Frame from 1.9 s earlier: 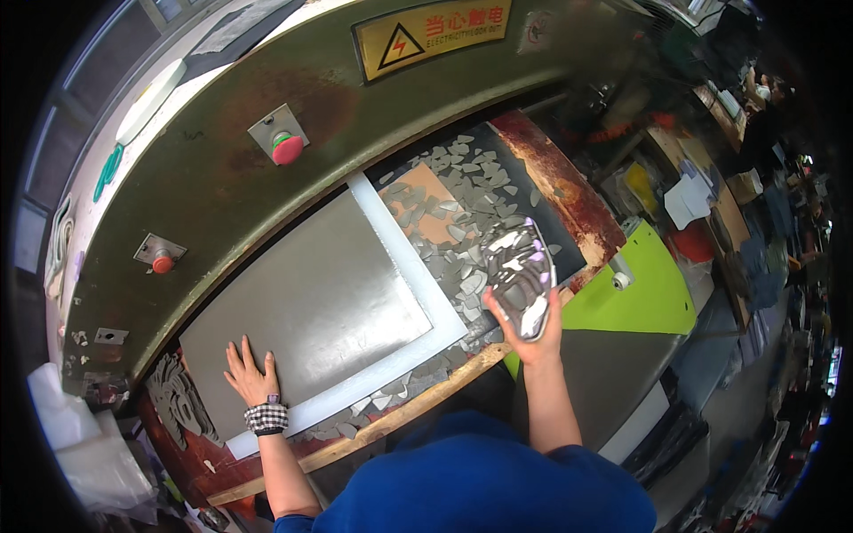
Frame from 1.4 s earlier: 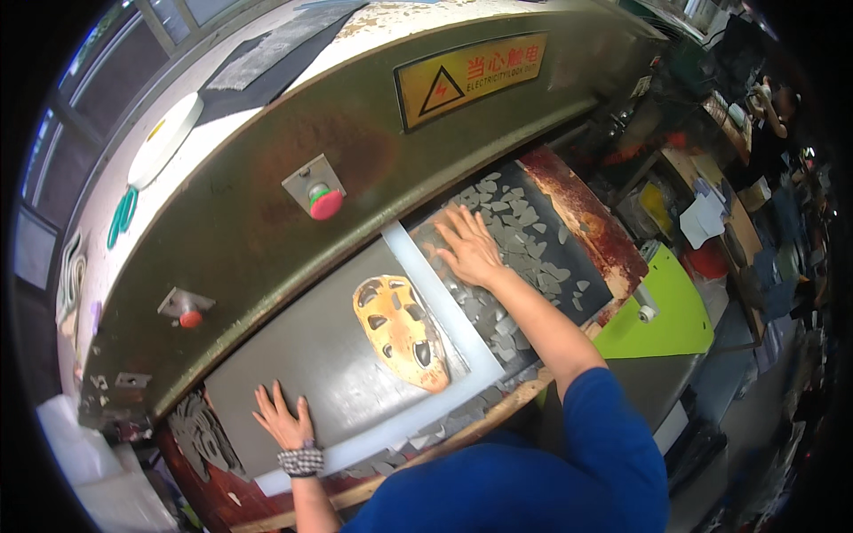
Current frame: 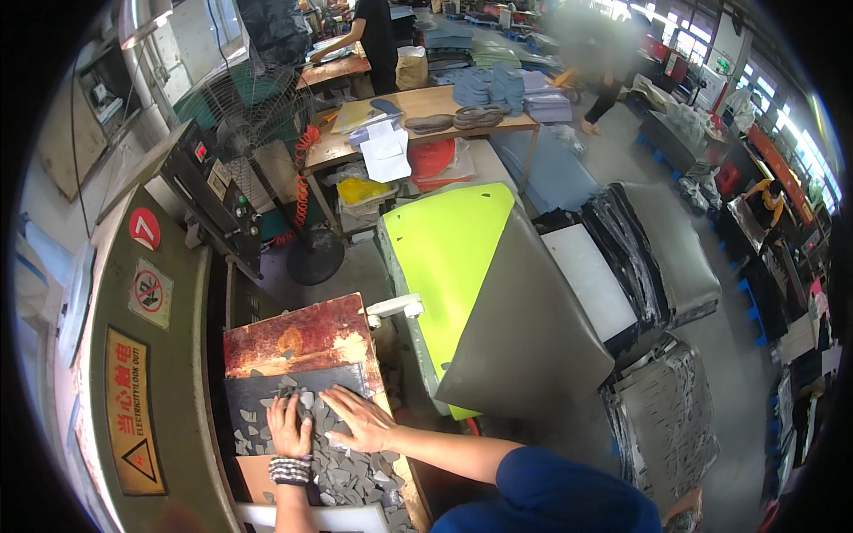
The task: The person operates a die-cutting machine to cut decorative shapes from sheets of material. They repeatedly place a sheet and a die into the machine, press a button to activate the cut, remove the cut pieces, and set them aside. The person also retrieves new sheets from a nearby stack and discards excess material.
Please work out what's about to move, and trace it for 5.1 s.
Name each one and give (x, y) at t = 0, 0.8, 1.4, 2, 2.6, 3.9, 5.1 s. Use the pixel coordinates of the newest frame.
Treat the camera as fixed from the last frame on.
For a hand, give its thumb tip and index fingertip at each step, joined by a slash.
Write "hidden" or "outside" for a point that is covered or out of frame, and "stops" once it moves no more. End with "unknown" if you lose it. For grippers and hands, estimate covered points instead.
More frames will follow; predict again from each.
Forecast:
bunch of small gray scraps: (333, 453) (346, 462) (364, 474) (363, 477) (372, 475) (371, 482) (416, 518)
left hand: (304, 420)/(292, 400) (300, 455)/(279, 445) (341, 458)/(325, 448) (381, 502)/(323, 466) (394, 476)/(359, 446) (381, 485)/(361, 471) outside
right hand: (330, 433)/(324, 390) (317, 437)/(307, 408) (337, 451)/(334, 445) (339, 451)/(326, 422) (374, 470)/(367, 461) (368, 479)/(363, 470) (409, 484)/(392, 471)

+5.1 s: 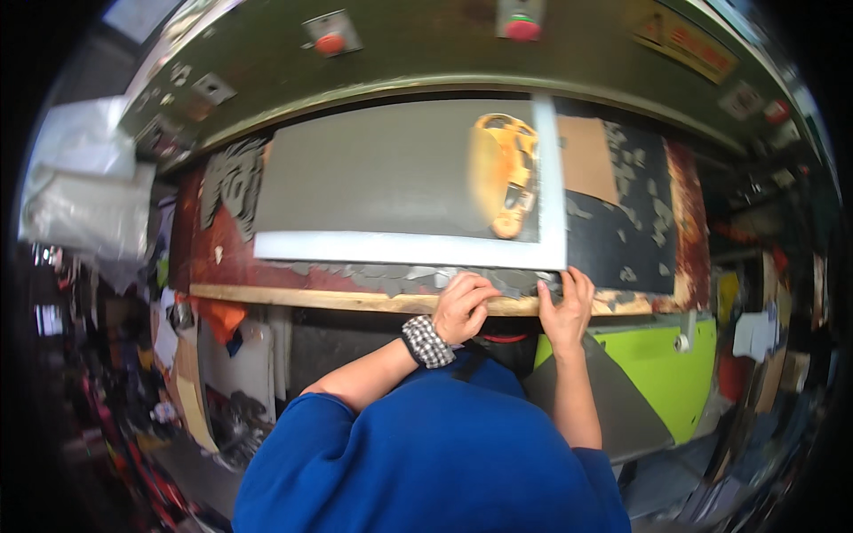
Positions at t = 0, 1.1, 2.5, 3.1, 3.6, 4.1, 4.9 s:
bunch of small gray scraps: (513, 284) (447, 284) (481, 282) (459, 275) (464, 271) (492, 274) (508, 284)
left hand: (475, 297)/(486, 288) (406, 314)/(403, 268) (465, 322)/(475, 303) (447, 299)/(452, 266) (443, 291)/(421, 268) (471, 287)/(453, 267) (506, 299)/(501, 269)
right hand: (546, 288)/(565, 276) (493, 288)/(516, 275) (539, 316)/(541, 313) (457, 300)/(454, 281) (488, 306)/(499, 290) (534, 286)/(554, 278) (526, 293)/(523, 278)

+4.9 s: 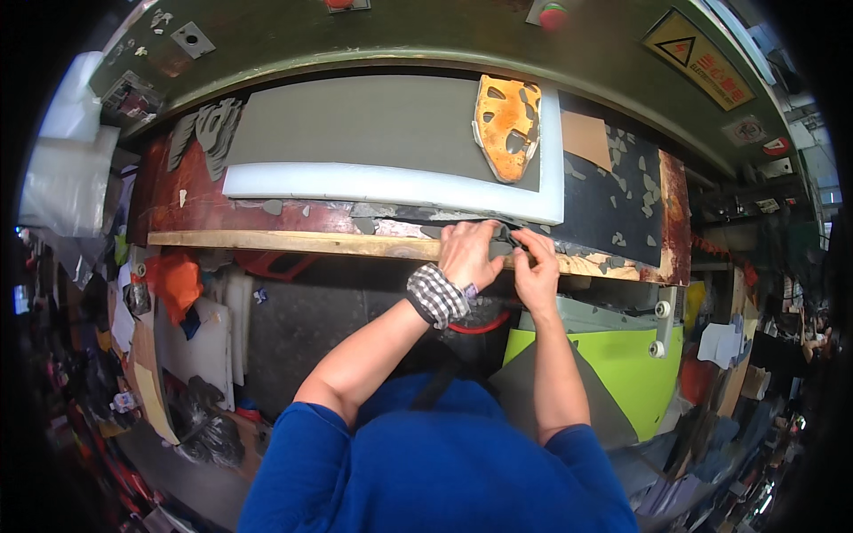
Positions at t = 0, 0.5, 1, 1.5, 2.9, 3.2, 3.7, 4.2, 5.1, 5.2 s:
yellow sole-shaped cutting die: (508, 127) (508, 127) (508, 127) (508, 127) (440, 124) (358, 154) (356, 133) stops
red sliding press table with wooden edge: (420, 180) (420, 180) (420, 180) (421, 184) (330, 157) (330, 157) (330, 157) (355, 127) (311, 123) (310, 125)
gray material sheet: (380, 127) (380, 127) (380, 127) (380, 127) (380, 127) (380, 127) (420, 133) (427, 140) stops
bunch of small gray scraps: (501, 240) (501, 256) (527, 233) (472, 287) stops
left hand: (498, 257)/(494, 224) (474, 267)/(473, 251) (517, 267)/(537, 226) (444, 265)/(442, 244) (295, 187)/(276, 160) (276, 186)/(260, 159) (270, 153)/(265, 129) (289, 124)/(288, 115) (319, 136)/(318, 143) (317, 137)/(317, 144)
right hand: (519, 252)/(516, 236) (534, 265)/(537, 260) (536, 253)/(542, 224) (556, 253)/(573, 237) (389, 158)/(435, 103) (307, 189)/(318, 128) (476, 120)/(503, 105) outside/(596, 11) (439, 79)/(447, 71) (427, 68)/(437, 57)

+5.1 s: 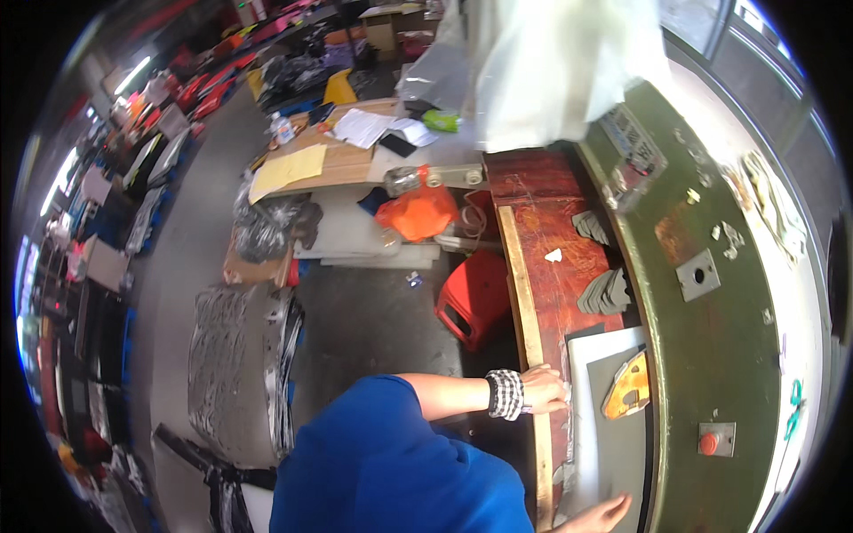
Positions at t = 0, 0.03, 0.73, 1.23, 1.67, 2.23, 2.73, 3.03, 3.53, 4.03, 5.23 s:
yellow sole-shaped cutting die: (628, 386) (628, 386) (579, 414) (579, 486) (605, 436) (626, 432) (626, 432) (626, 432) (580, 451) (575, 514) (595, 485)
red sliding press table with wooden edge: (580, 360) (577, 360) (541, 411) (541, 411) (541, 411) (570, 427) (575, 428) (570, 432) (541, 430) (541, 430) (547, 449)
gray perforated cut piece: hidden hidden hidden hidden hidden hidden hidden hidden hidden (571, 464) (595, 468)
left hand: (563, 403)/(557, 400) (562, 401)/(555, 400) (565, 392)/(552, 388) (551, 382)/(559, 366) (573, 368)/(589, 354) (587, 391)/(589, 388) (574, 403)/(574, 399) (542, 412)/(542, 409) (535, 422)/(536, 416) (564, 434)/(553, 427) (506, 427)/(514, 431)
right hand: (617, 492)/(625, 492) (626, 481)/(639, 481) (539, 432)/(596, 434) (538, 498)/(578, 510) (561, 441)/(616, 457) outside (570, 500)/(580, 499) (572, 518)/(577, 516) (533, 462)/(583, 477) outside (541, 488)/(592, 508)

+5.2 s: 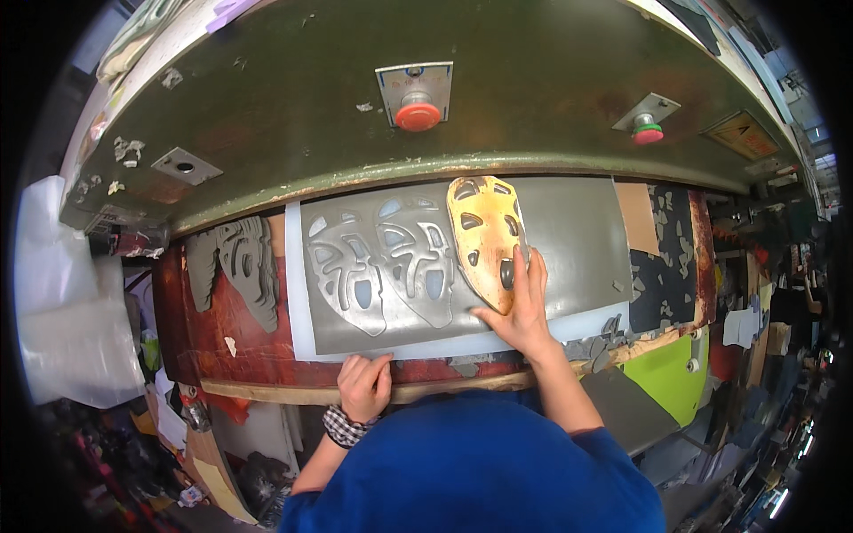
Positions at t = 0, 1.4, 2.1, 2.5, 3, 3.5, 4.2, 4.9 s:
yellow sole-shaped cutting die: (488, 240) (481, 203) (522, 277) (605, 297) (546, 262) (534, 209) stops
red sliding press table with wooden edge: (440, 286) (460, 254) (464, 294) (464, 294) (464, 294) (454, 261) (472, 237) (483, 287)
gray perforated cut piece: hidden hidden (498, 273) (477, 273) (441, 307) stops
left hand: (386, 365)/(389, 357) (399, 318)/(393, 317) (501, 265)/(498, 270) (448, 276)/(437, 279) (417, 288)/(409, 258) (382, 329)/(381, 314) (379, 273)/(379, 268) (407, 369)/(407, 362)
right hand: (478, 311)/(517, 251) (544, 278)/(548, 266) (525, 339)/(565, 287) (609, 349)/(616, 314) (539, 322)/(578, 280) (597, 190)/(662, 174) (521, 269)/(527, 252) (630, 299)/(634, 295)

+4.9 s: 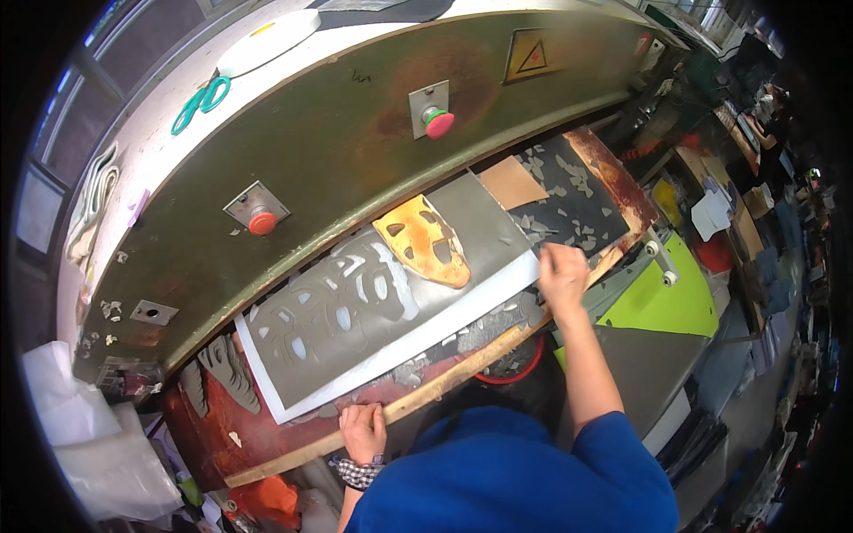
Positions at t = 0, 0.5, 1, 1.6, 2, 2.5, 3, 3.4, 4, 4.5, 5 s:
yellow sole-shaped cutting die: (422, 241) (452, 299) (486, 311) (629, 296) (605, 301) (509, 288) (484, 261) (484, 261) (484, 261) (469, 195) (522, 217)
red sliding press table with wooden edge: (413, 313) (432, 334) (432, 334) (432, 334) (432, 334) (436, 339) (427, 349) (417, 337) (454, 182) (473, 250) (473, 250)
gray material sheet: (380, 286) (399, 312) (405, 332) stops
gray perforated cut piece: hidden hidden (475, 338) (458, 328) (455, 327) (455, 317) stops
left hand: (379, 407)/(376, 402) (439, 360)/(421, 333) (453, 349)/(448, 343) (443, 335)/(434, 340) (431, 354)/(431, 345) (421, 414)/(420, 406) (411, 420)/(411, 414) (370, 366)/(369, 360) (326, 269)/(318, 265) (368, 309)/(368, 312) (460, 324)/(454, 289)
right hand: (544, 254)/(546, 249) (469, 352)/(471, 299) (507, 355)/(508, 288) (659, 302)/(616, 286) (612, 324)/(605, 292) (517, 341)/(534, 285) (492, 273)/(530, 214) (455, 202)/(517, 157) (378, 262)/(389, 238) (431, 229)/(444, 203) (531, 237)/(537, 213)

